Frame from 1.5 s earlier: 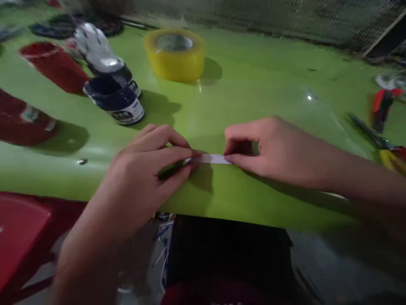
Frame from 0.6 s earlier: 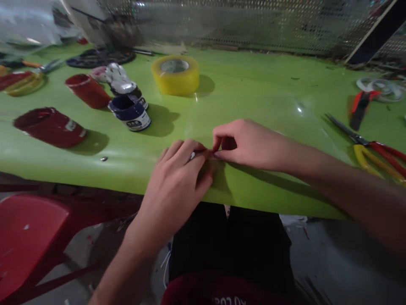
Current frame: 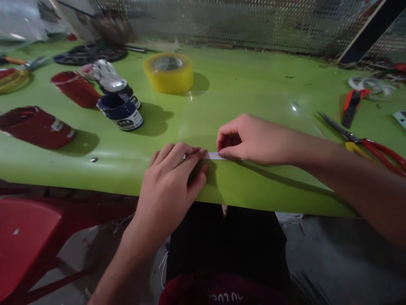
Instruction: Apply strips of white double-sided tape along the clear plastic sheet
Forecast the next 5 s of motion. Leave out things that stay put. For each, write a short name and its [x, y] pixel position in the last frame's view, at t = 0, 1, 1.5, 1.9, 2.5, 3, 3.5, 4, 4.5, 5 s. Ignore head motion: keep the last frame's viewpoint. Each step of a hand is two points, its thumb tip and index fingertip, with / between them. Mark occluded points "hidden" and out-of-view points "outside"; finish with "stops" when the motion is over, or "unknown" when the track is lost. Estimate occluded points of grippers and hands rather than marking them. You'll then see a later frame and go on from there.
white double-sided tape roll: hidden hidden hidden hidden [279, 181] [279, 181] [276, 174] [279, 176] [279, 177] [286, 175]
left hand: [204, 164]/[208, 153] [198, 157]/[207, 157] [201, 157]/[208, 158] [202, 156]/[209, 157] [201, 158]/[207, 157] [201, 157]/[210, 156] [210, 170]/[214, 157] [213, 167]/[222, 160] stops
right hand: [219, 154]/[220, 155] [222, 155]/[222, 156] [224, 152]/[222, 155] [228, 154]/[230, 157] [231, 154]/[236, 159] [231, 155]/[235, 159] [228, 156]/[241, 151] [237, 151]/[241, 156] [241, 161]/[239, 157] [258, 158]/[261, 157]

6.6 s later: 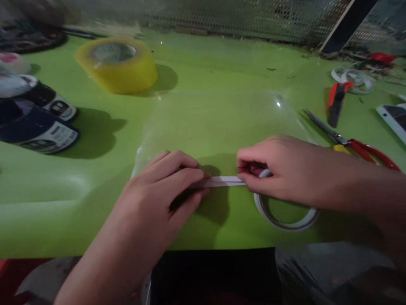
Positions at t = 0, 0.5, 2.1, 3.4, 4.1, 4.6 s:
white double-sided tape roll: [287, 203] [287, 204] [287, 202] [306, 193] [255, 188] [267, 178]
right hand: [244, 175]/[254, 184] [240, 178]/[255, 183] [240, 180]/[253, 186] [257, 179]/[268, 181] [247, 201]/[228, 174] [266, 207]/[241, 192]

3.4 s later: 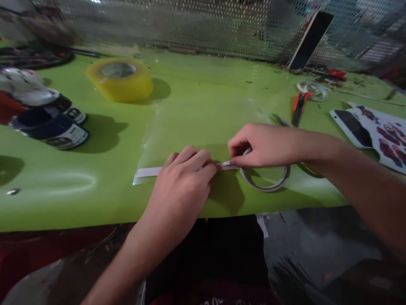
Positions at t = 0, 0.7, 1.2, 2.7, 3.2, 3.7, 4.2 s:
white double-sided tape roll: [265, 171] [228, 169] [236, 160] [264, 145] [272, 142] [267, 141] [267, 141]
left hand: [210, 173]/[216, 177] [172, 183]/[184, 177] [181, 182]/[188, 179] [203, 169]/[208, 173] stops
right hand: [231, 164]/[240, 166] [223, 180]/[208, 160] [236, 182]/[217, 172] [249, 159]/[249, 161] [255, 158]/[255, 161] [254, 156]/[259, 164] [254, 157]/[260, 164]

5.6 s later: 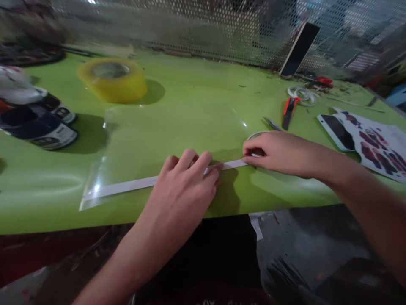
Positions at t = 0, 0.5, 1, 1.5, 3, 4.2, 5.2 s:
white double-sided tape roll: [259, 138] [265, 142] [264, 150] [263, 157] [264, 153] [298, 156] [253, 158]
clear plastic sheet: [173, 142] [173, 142] [173, 142] [173, 142] [173, 142] [176, 163] [181, 152]
left hand: [212, 179]/[218, 168] [197, 189]/[205, 175] [240, 182]/[239, 174] [239, 181]/[237, 177] [239, 186]/[239, 179] [234, 192]/[239, 162] [117, 224]/[115, 200]
right hand: [244, 159]/[248, 163] [250, 162]/[253, 167] [252, 164]/[258, 169] [248, 166]/[245, 164] [251, 164]/[244, 163] [280, 165]/[277, 160] [237, 168]/[235, 167]

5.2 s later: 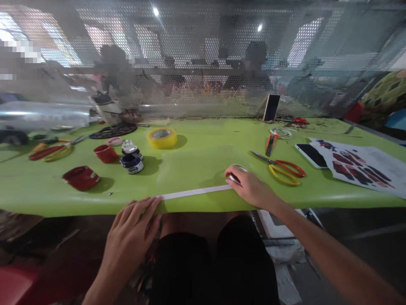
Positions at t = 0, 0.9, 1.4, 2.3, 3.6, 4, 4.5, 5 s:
white double-sided tape roll: [237, 172] [236, 172] [225, 159] hidden hidden hidden [193, 165] [190, 166]
clear plastic sheet: [195, 171] [200, 168] [218, 168] [210, 164] stops
left hand: [159, 214]/[164, 194] [160, 209]/[165, 193] [181, 199]/[188, 187] [169, 195]/[173, 191] [169, 188]/[171, 193] [174, 186]/[174, 191] [165, 199]/[168, 186] [164, 207]/[169, 198]
right hand: [228, 179]/[227, 179] [228, 178]/[223, 168] [222, 170]/[220, 174] [189, 179]/[180, 183] [181, 186]/[180, 188] [185, 185]/[186, 187] [182, 182]/[185, 185] [180, 185]/[183, 189]

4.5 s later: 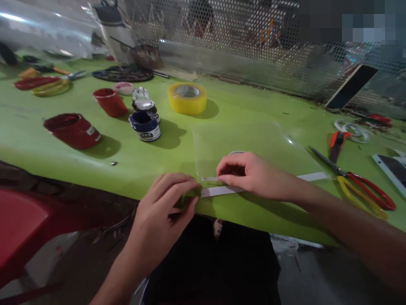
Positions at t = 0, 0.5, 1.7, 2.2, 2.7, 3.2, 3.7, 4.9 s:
white double-sided tape roll: [240, 158] [236, 158] [234, 160] stops
left hand: [192, 196]/[201, 182] [188, 207]/[198, 198] [201, 195]/[203, 187] [200, 195]/[204, 187] [199, 196]/[203, 188] [200, 196]/[204, 188] [199, 198]/[203, 190] [196, 200]/[205, 192]
right hand: [219, 179]/[221, 183] [215, 182]/[219, 188] [212, 182]/[215, 189] [213, 182]/[215, 189] [214, 182]/[215, 188] [216, 183]/[217, 189] [215, 184]/[218, 188] [212, 184]/[216, 187]

